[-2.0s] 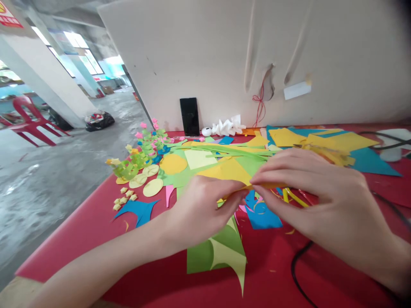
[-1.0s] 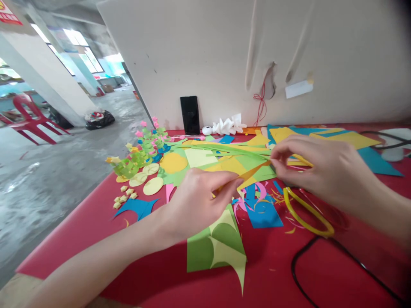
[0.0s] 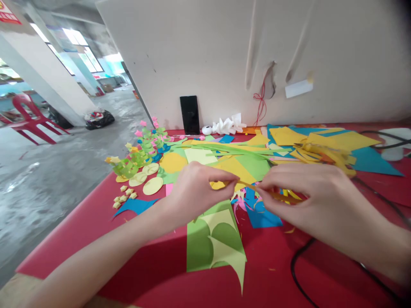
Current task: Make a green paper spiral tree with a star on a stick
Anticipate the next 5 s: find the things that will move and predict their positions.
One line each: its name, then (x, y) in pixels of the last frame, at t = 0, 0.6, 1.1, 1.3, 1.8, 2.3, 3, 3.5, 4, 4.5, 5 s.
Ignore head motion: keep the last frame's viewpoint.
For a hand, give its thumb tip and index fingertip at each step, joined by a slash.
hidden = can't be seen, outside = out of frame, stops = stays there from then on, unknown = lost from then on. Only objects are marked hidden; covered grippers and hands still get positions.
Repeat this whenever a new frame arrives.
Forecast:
yellow paper strip: (252, 187) (264, 182) (251, 189) (252, 182) (251, 160) (251, 164) (253, 187) (247, 172) (251, 182) (249, 179) (250, 184)
left hand: (231, 183)/(238, 185) (227, 164)/(232, 165) (243, 190)/(244, 202) (241, 186)/(244, 197) (229, 167)/(235, 173) (237, 167)/(243, 165) (251, 202)/(242, 202) (250, 189)/(238, 191) (256, 194)/(248, 199) (251, 178)/(261, 191) (257, 191)/(252, 190)
right hand: (263, 188)/(263, 197) (271, 178)/(276, 188) (254, 183)/(250, 187) (263, 175)/(261, 179) (284, 147)/(285, 149) (268, 153)/(265, 154) (273, 158)/(267, 145) (277, 149)/(272, 147) (251, 177)/(258, 182) (257, 172)/(263, 182) (255, 188)/(250, 176)

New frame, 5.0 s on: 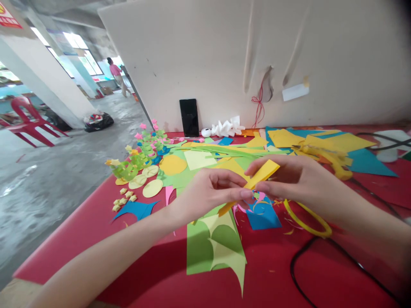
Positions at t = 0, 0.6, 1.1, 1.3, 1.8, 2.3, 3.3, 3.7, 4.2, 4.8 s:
yellow paper strip: (249, 186) (248, 187) (246, 192) (246, 192) (248, 161) (238, 177) (242, 194) (249, 184) (249, 190) (248, 181)
left hand: (255, 193)/(251, 191) (243, 178)/(243, 194) (246, 193)/(238, 201) (250, 196)/(231, 202) (229, 168)/(242, 167) (245, 184)/(248, 169) (250, 186)/(257, 197) (244, 186)/(253, 196) (244, 199)/(249, 215) (235, 187)/(241, 195)
right hand: (254, 190)/(249, 178) (257, 193)/(246, 177) (250, 183)/(257, 191) (257, 178)/(263, 188) (268, 152)/(278, 169) (250, 182)/(257, 181) (275, 162)/(274, 162) (272, 170)/(276, 174) (252, 191)/(253, 197) (276, 154)/(275, 158)

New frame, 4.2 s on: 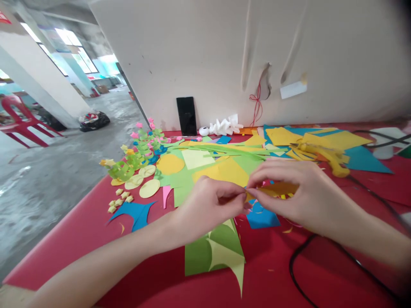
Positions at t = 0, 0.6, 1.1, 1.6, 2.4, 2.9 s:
yellow paper strip: (248, 190) (246, 180) (248, 185) (251, 173) (224, 170) (221, 170)
left hand: (242, 199)/(248, 215) (234, 187)/(240, 195) (226, 186)/(235, 190) (241, 187)/(246, 184) (243, 181)/(245, 196) (240, 180)/(239, 199)
right hand: (251, 190)/(252, 197) (274, 153)/(273, 157) (257, 181)/(258, 188) (252, 169)/(251, 173) (257, 165)/(252, 175) (287, 190)/(290, 188)

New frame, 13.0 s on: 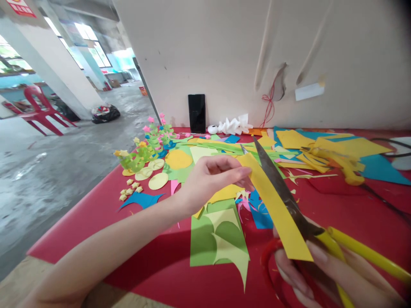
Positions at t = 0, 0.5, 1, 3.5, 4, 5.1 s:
yellow paper strip: (275, 204) (268, 203) (247, 176) (271, 257) (265, 275) (244, 305)
scissors with yellow and red handles: hidden (308, 231) (312, 191) (316, 220) stops
left hand: (251, 171)/(249, 181) (249, 170)/(246, 177) (237, 160)/(232, 164) (264, 222)/(263, 216) (241, 269)/(237, 262) (221, 294)/(228, 300)

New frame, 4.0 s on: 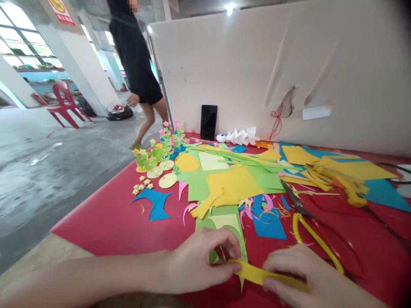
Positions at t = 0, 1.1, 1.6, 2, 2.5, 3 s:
yellow paper strip: (262, 276) (242, 300) (242, 299) (241, 298) (239, 298) (224, 218)
thin wooden stick: hidden hidden hidden (269, 174) (264, 167) (287, 165)
left hand: (241, 267)/(238, 261) (221, 287)/(227, 294) (222, 285)/(230, 295) (219, 285)/(227, 293) (220, 285)/(225, 293) (213, 218)/(217, 217)
right hand: (262, 276)/(266, 294) (271, 212)/(269, 213) (254, 208)/(256, 204) (297, 167)/(298, 169) (296, 159)/(298, 160) (285, 172)/(282, 175)

